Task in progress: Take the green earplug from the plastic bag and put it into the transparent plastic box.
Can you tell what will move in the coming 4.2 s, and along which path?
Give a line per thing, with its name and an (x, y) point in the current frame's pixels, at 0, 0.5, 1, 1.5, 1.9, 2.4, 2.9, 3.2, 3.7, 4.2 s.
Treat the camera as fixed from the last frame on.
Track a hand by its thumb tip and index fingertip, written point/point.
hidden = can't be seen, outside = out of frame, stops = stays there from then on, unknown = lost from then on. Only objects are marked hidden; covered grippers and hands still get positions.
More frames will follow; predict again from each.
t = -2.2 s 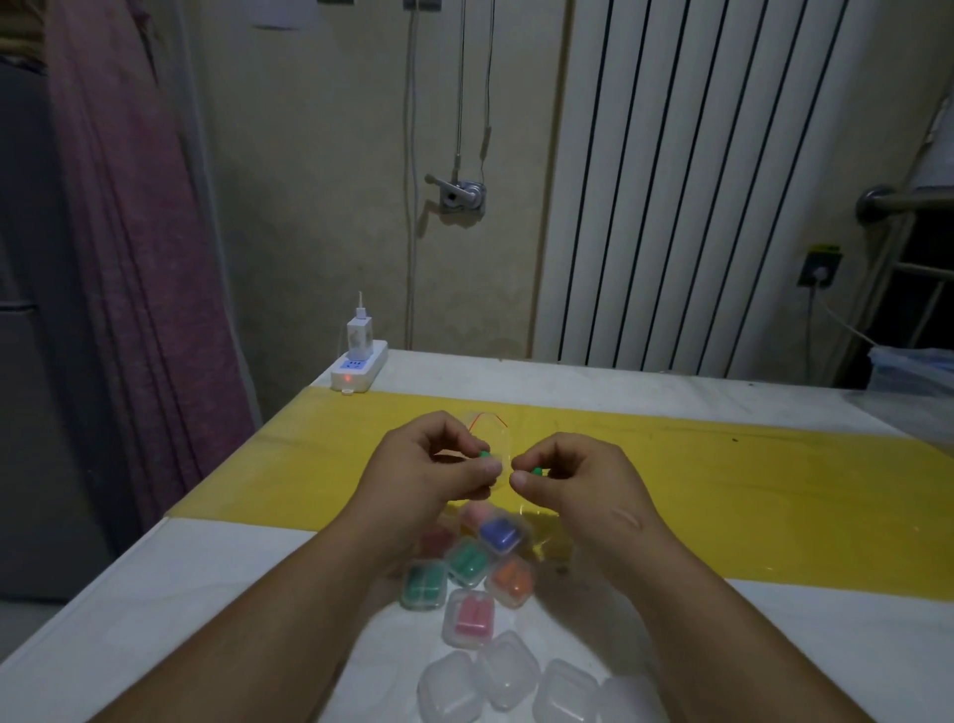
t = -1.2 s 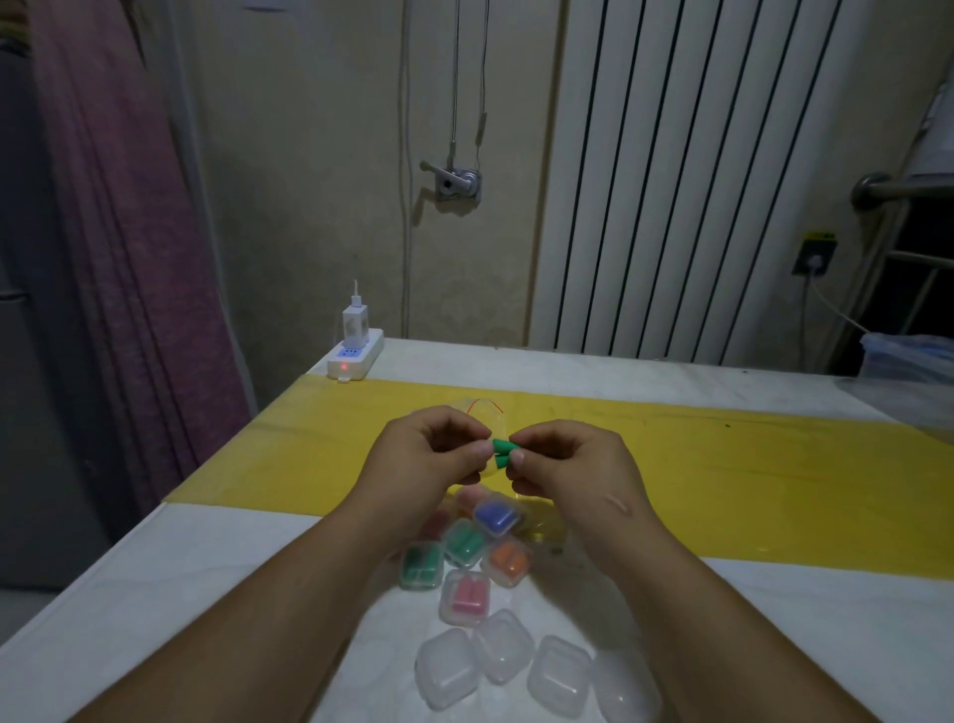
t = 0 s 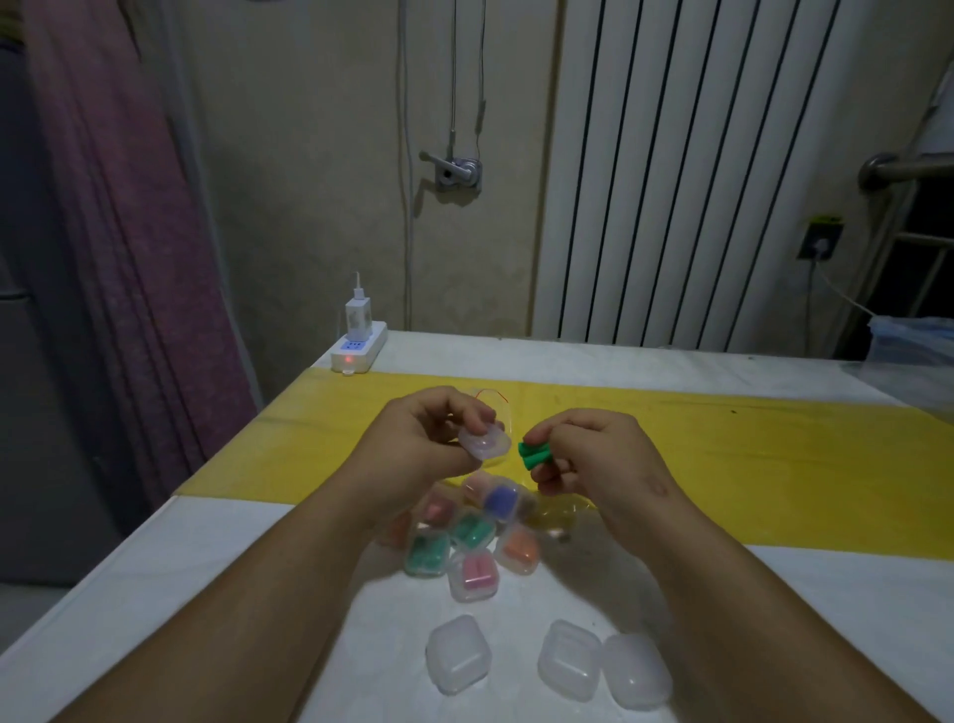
green earplug: (531, 449) (512, 459) (508, 457) (510, 463) (513, 458) (506, 467) (515, 445) (512, 451) (512, 459) (512, 450)
green earplug: (537, 459) (520, 469) (514, 467) (513, 470) (517, 468) stops
small transparent plastic box: (484, 440) (494, 428) (493, 428) (492, 429) (496, 427) (493, 429) (500, 424) (497, 425) (500, 429) (493, 425)
left hand: (484, 468)/(483, 440) (494, 457)/(505, 416) (497, 437)/(491, 407) (500, 439)/(496, 387) (503, 441)/(496, 414) (505, 447)/(499, 392) (497, 422)/(497, 405) (501, 438)/(499, 409) (506, 440)/(504, 401) (505, 439)/(485, 411)
right hand: (548, 443)/(527, 445) (505, 430)/(499, 454) (507, 429)/(506, 459) (506, 440)/(497, 442) (510, 424)/(502, 457) (503, 435)/(493, 454) (517, 428)/(508, 436) (508, 427)/(499, 447) stops

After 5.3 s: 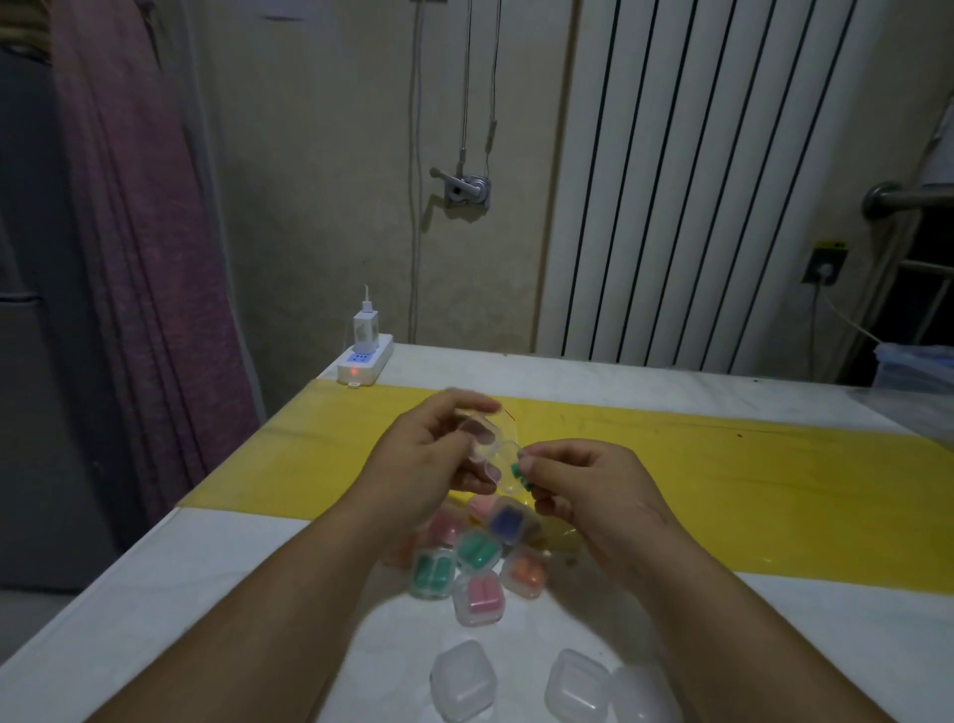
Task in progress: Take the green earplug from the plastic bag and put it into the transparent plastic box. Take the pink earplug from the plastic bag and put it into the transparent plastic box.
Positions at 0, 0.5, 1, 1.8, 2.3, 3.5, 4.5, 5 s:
green earplug: (519, 470) (526, 436) (506, 444) (531, 450) (521, 450) (470, 495) stops
green earplug: (526, 482) (525, 452) (506, 459) (532, 465) (521, 465) (470, 509) (461, 507) (461, 507)
small transparent plastic box: (492, 452) (483, 461) (479, 454) (513, 456) (520, 458) (470, 503) stops
clear plastic bag of earplugs: (499, 423) (499, 423) (499, 423) (499, 423) (499, 423) (499, 423) (449, 437) (433, 439)
left hand: (470, 440)/(499, 409) (514, 480)/(511, 432) (514, 478)/(507, 430) (504, 441)/(514, 425) (505, 458)/(512, 425) (478, 461)/(491, 461) (404, 458)/(406, 443) (396, 460)/(402, 445)
right hand: (513, 467)/(514, 467) (533, 446)/(533, 432) (512, 444)/(509, 440) (533, 445)/(533, 438) (535, 420)/(511, 448) (559, 422)/(540, 443) (490, 434)/(475, 435) (457, 454)/(444, 459)

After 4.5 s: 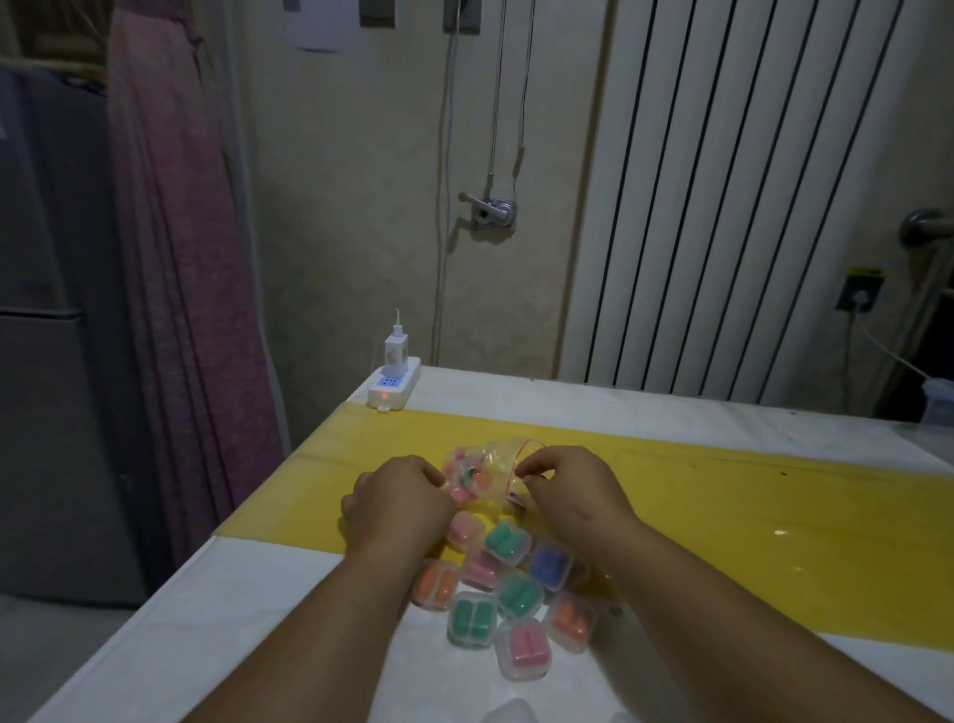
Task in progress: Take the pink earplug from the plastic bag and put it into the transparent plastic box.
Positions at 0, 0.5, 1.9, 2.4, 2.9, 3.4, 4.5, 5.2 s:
clear plastic bag of earplugs: (486, 471) (468, 472) (479, 474) (481, 472) (480, 476) (480, 470) (552, 471) (552, 471)
pink earplug: hidden hidden hidden hidden hidden hidden (540, 481) (560, 497)
pink earplug: hidden hidden hidden hidden hidden (502, 477) (588, 521) (566, 524)
left hand: (438, 491)/(440, 474) (430, 492)/(435, 476) (455, 478)/(451, 484) (447, 479)/(449, 488) (446, 473)/(443, 489) (434, 479)/(429, 489) (542, 489)/(531, 487) (548, 496)/(550, 489)
right hand: (528, 469)/(511, 469) (491, 488)/(478, 492) (484, 497)/(475, 496) (489, 490)/(479, 505) (502, 504)/(489, 504) (507, 480)/(506, 487) (559, 531)/(593, 515) (556, 527)/(574, 481)

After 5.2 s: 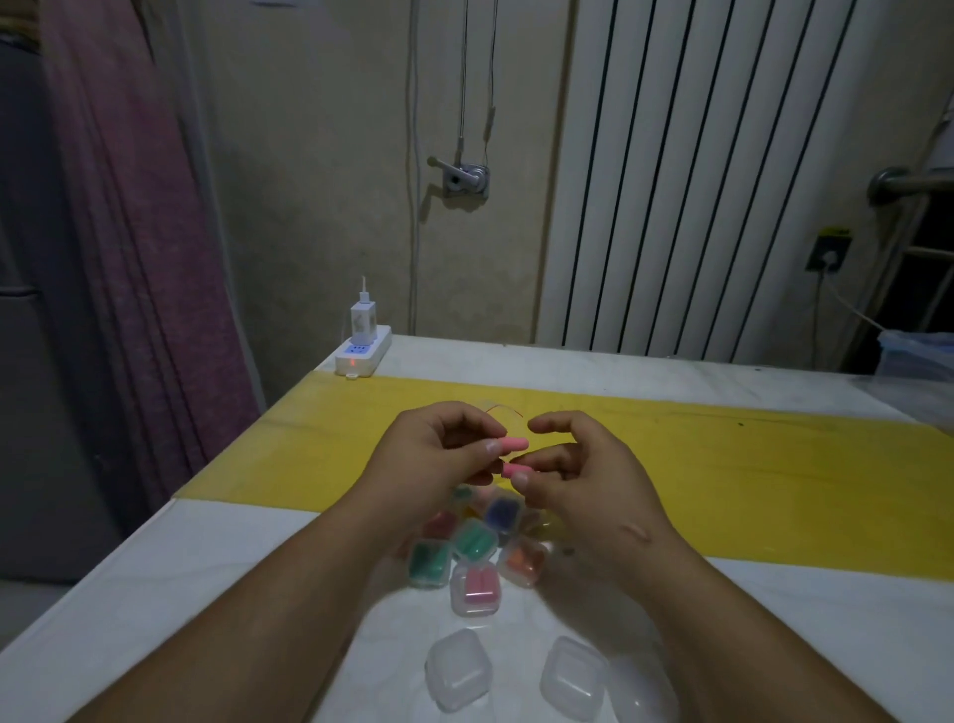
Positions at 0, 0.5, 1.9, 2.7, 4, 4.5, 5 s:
small transparent plastic box: (458, 669) (458, 669) (447, 654) (506, 448) (503, 449) (504, 445) (500, 455)
pink earplug: (511, 444) (517, 455) (529, 456) (532, 467) (519, 486) (519, 479) (513, 469)
pink earplug: (516, 470) (515, 471) (528, 472) hidden (531, 494) (528, 490) (519, 482)
left hand: (499, 443)/(502, 437) (503, 454)/(509, 443) (490, 666)/(491, 577) (494, 463)/(518, 419) (512, 464)/(503, 435) (516, 455)/(506, 436) (465, 448)/(510, 427)
right hand: (506, 472)/(525, 428) (508, 473)/(526, 435) (528, 460)/(539, 466) (544, 461)/(528, 457) (518, 439)/(506, 474) (514, 450)/(508, 475) (521, 449)/(514, 461)

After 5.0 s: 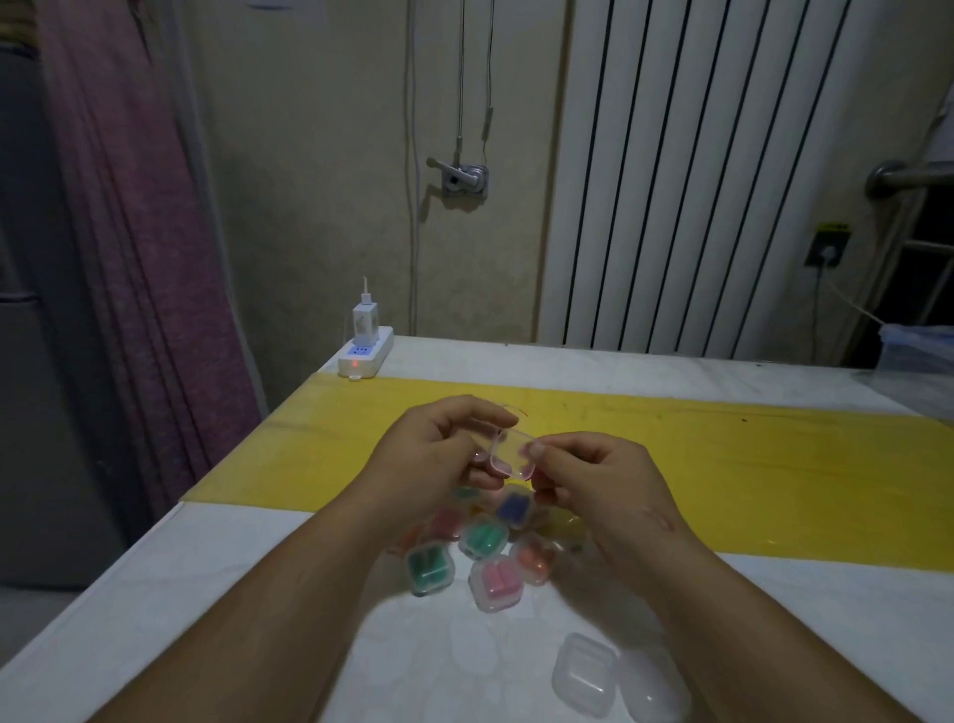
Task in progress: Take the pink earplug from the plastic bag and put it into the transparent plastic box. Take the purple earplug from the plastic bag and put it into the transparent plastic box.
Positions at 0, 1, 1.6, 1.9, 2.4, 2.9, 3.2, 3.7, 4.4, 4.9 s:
small transparent plastic box: (507, 453) (479, 454) (488, 457) (490, 451) (521, 442) (532, 446) (505, 468) (468, 550) stops
clear plastic bag of earplugs: (481, 444) (481, 444) (481, 444) (481, 444) (481, 444) (481, 444) (481, 444) (481, 444) (454, 430) (441, 415)
pink earplug: (520, 468) (507, 448) (518, 455) (517, 454) (530, 446) (532, 440) (508, 464) (472, 549) stops
pink earplug: (526, 480) (507, 465) (516, 468) (515, 466) (528, 456) (527, 453) (505, 477) (462, 554) stops
left hand: (471, 447)/(516, 426) (510, 477)/(516, 433) (513, 480)/(521, 436) (507, 487)/(511, 405) (505, 457)/(519, 414) (489, 434)/(501, 410) (501, 459)/(498, 446) (457, 452)/(487, 437) (434, 439)/(429, 433) (425, 431)/(418, 440)
right hand: (527, 448)/(520, 459) (519, 448)/(513, 450) (513, 443)/(539, 449) (515, 444)/(535, 433) (540, 421)/(525, 432) (525, 435)/(529, 440) (530, 425)/(514, 452) (538, 444)/(528, 449) (482, 459)/(476, 453) (470, 418)/(458, 422)

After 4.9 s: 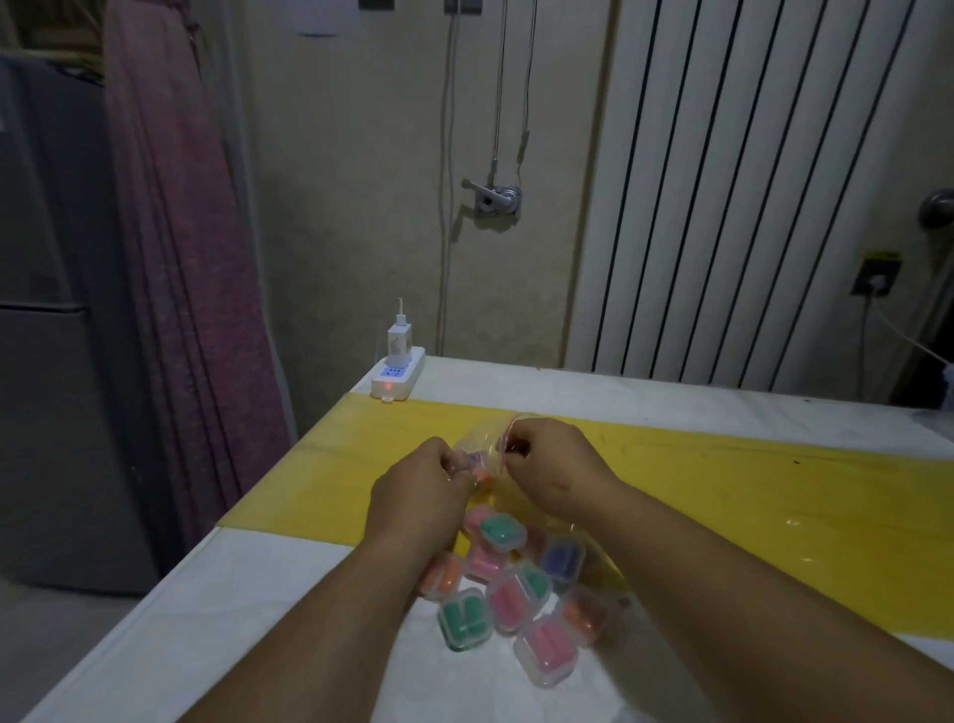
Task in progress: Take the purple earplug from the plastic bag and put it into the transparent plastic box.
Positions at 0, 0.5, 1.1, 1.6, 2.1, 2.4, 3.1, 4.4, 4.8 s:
clear plastic bag of earplugs: (484, 452) (482, 459) (482, 457) (477, 437) (484, 455) (484, 455) (488, 456) (563, 454) (563, 454)
purple earplug: hidden hidden hidden hidden hidden hidden (508, 443) (596, 474) (575, 486)
left hand: (463, 464)/(456, 473) (461, 470)/(452, 477) (466, 471)/(457, 476) (465, 447)/(446, 448) (465, 459)/(461, 440) (467, 483)/(477, 481) (463, 487)/(473, 487) (551, 493)/(554, 481) (550, 504)/(539, 478)
right hand: (510, 452)/(497, 456) (503, 468)/(492, 474) (498, 470)/(496, 474) (484, 453)/(486, 458) (488, 470)/(482, 470) (486, 473)/(482, 484) (531, 459)/(506, 462) (606, 486)/(607, 470) (584, 491)/(583, 485)

